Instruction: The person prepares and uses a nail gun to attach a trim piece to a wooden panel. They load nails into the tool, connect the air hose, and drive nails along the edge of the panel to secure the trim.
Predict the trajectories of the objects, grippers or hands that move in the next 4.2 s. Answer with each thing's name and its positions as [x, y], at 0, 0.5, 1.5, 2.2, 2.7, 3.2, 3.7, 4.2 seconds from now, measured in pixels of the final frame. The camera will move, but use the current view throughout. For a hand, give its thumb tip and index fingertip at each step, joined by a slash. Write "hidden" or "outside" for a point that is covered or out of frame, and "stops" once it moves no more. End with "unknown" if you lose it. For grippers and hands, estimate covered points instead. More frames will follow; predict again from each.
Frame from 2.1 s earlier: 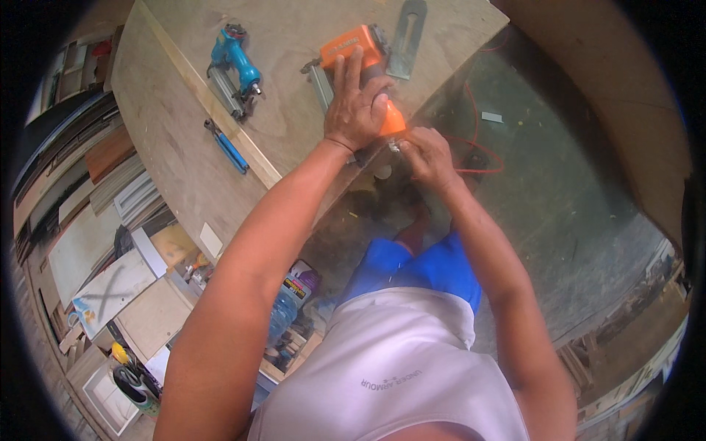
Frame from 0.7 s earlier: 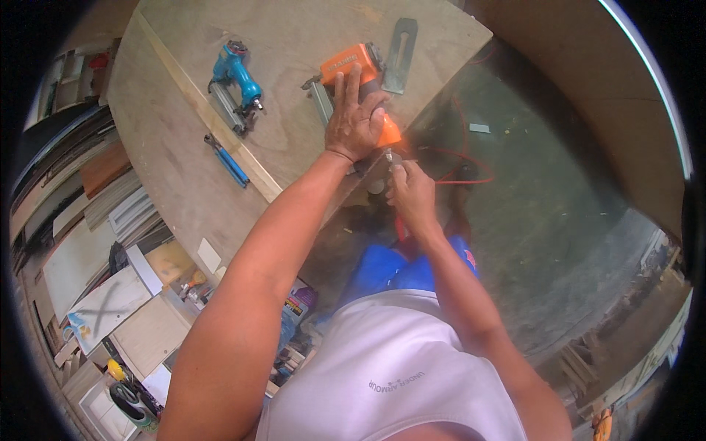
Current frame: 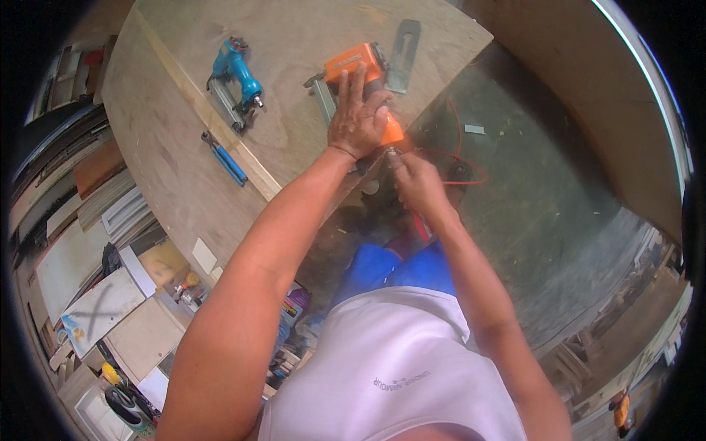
red-handled pliers: [410, 201] [404, 195] [405, 191] [406, 187] [402, 201] [439, 71] [340, 19] [344, 21]
left hand: [387, 108]/[389, 94] [391, 109]/[393, 95] [386, 109]/[388, 95] [390, 109]/[393, 95] [387, 109]/[390, 93] [384, 108]/[369, 93] [298, 232]/[300, 231] [379, 185]/[370, 180]
right hand: [395, 170]/[397, 175] [403, 158]/[402, 160] [407, 155]/[404, 166] [400, 165]/[404, 167] [399, 171]/[392, 172] [417, 40]/[423, 50] [317, 9]/[327, 12] [342, 31]/[350, 22]

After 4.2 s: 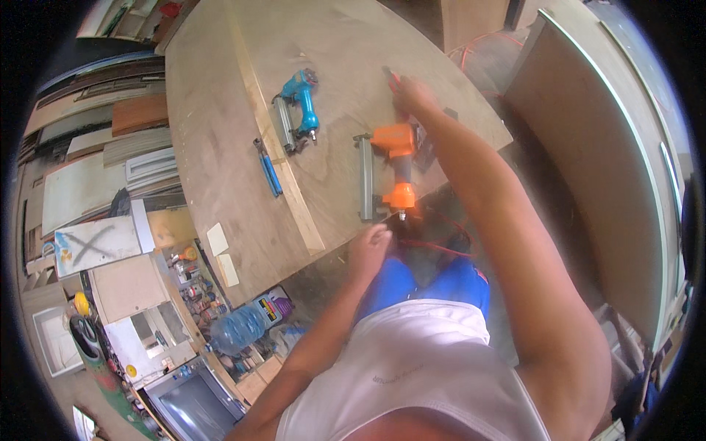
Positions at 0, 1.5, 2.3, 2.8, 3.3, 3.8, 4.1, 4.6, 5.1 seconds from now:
orange nail gun: [395, 165] [404, 163] [405, 162] [407, 162] stops
red-handled pliers: [402, 88] [439, 220] [439, 222] [431, 222] [431, 221] [463, 198] [438, 118] [394, 115] [394, 115]
left hand: [386, 235]/[380, 228] [418, 180]/[414, 152] [420, 178]/[415, 151] [420, 177]/[415, 150] [421, 178]/[416, 150] [408, 214]/[408, 216] [418, 210]/[417, 214] [415, 212]/[419, 214] [418, 216]/[422, 217]
right hand: [397, 97]/[406, 90] [419, 217]/[424, 211] [419, 214]/[426, 212] [417, 218]/[428, 219] [420, 212]/[427, 215] [440, 165]/[458, 165] [404, 103]/[422, 82] [399, 137]/[401, 107] [424, 194]/[430, 192]

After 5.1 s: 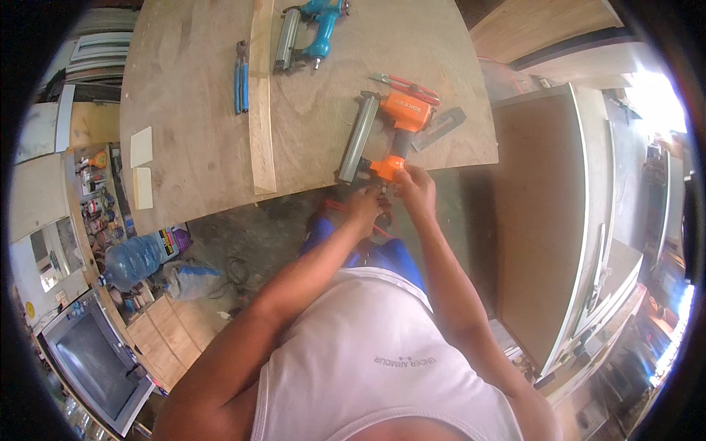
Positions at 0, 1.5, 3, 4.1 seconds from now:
orange nail gun: [394, 135] [391, 134] [390, 138] [379, 132]
red-handled pliers: [406, 87] [406, 87] [390, 91] [400, 204]
left hand: [378, 187]/[381, 189] [391, 165]/[386, 136] [385, 189]/[391, 191] [407, 144]/[426, 119]
right hand: [399, 170]/[401, 169] [384, 201]/[388, 200] [392, 90]/[397, 87] [394, 195]/[389, 192]

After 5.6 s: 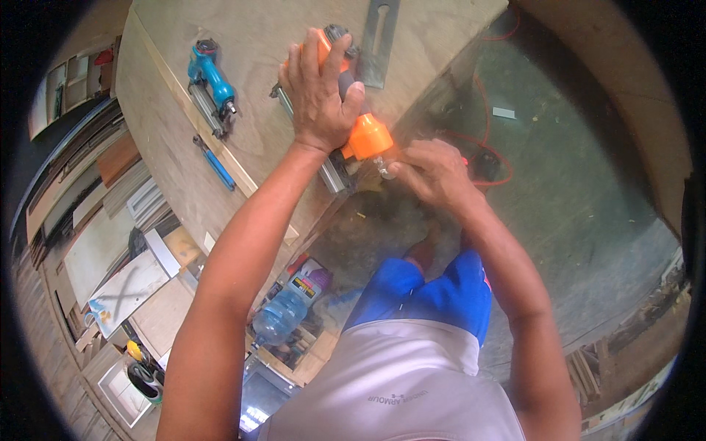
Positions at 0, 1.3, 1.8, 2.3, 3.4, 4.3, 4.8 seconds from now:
red-handled pliers: [425, 165] [426, 171] [421, 215] [425, 189] [421, 189] [402, 197] [420, 205]
right hand: [392, 171]/[402, 164] [392, 170]/[407, 168] [387, 210]/[404, 208] [394, 162]/[409, 169] [390, 164]/[394, 170] [391, 163]/[393, 168] [409, 180]/[415, 176]

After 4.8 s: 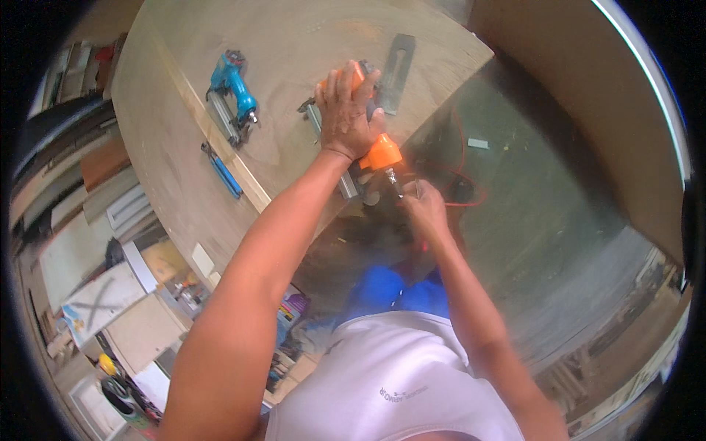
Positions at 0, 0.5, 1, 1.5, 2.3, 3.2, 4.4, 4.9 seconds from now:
orange nail gun: [355, 121] [361, 121] [369, 113] [366, 114] [360, 110] [315, 123] [263, 317] [282, 303]
red-handled pliers: [414, 215] [413, 190] [415, 185] [410, 223] [439, 244] [500, 223] [345, 288] [365, 312]
left hand: [379, 112]/[376, 73] [388, 108]/[385, 68] [396, 99]/[390, 61] [392, 100]/[387, 63] [388, 104]/[385, 67] [320, 125]/[336, 96] [259, 305]/[292, 281] [286, 295]/[334, 270]
right hand: [406, 194]/[409, 191] [403, 185]/[409, 173] [405, 176]/[418, 163] [416, 185]/[413, 189] [446, 212]/[449, 224] [498, 197]/[499, 203] [303, 302]/[317, 269] [328, 325]/[319, 282]

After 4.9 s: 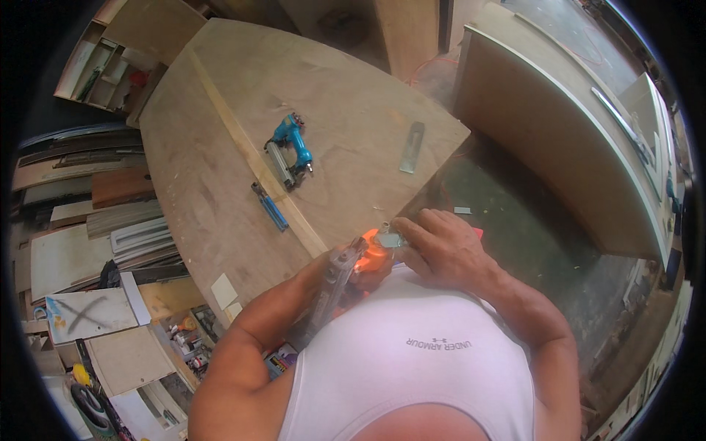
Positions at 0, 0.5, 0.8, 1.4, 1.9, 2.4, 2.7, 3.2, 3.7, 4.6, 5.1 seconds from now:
orange nail gun: [347, 278] [358, 272] [362, 271] [368, 274] [368, 273] [369, 277] [367, 276] [369, 267] [366, 266] [366, 275] [369, 286]
red-handled pliers: [425, 237] [426, 231] [422, 232] [422, 238] [421, 238] [425, 239] [423, 239] [424, 233] [414, 224] [415, 232] [419, 245]
left hand: [357, 263]/[384, 255] [374, 249]/[389, 260] [380, 245]/[387, 258] [388, 253]/[392, 262] [386, 255]/[388, 266] [389, 261]/[392, 266] [384, 259]/[396, 265] [382, 261]/[398, 251] [366, 270]/[389, 245] [373, 280]/[398, 251] [386, 280]/[398, 268]
right hand: [403, 252]/[400, 224] [417, 237]/[414, 225] [409, 234]/[412, 226] [411, 241]/[416, 239] [414, 243]/[412, 224] [419, 244]/[417, 235] [417, 244]/[417, 234] [423, 239]/[422, 229] [421, 231]/[413, 212] [415, 245]/[412, 231] [409, 253]/[415, 250]

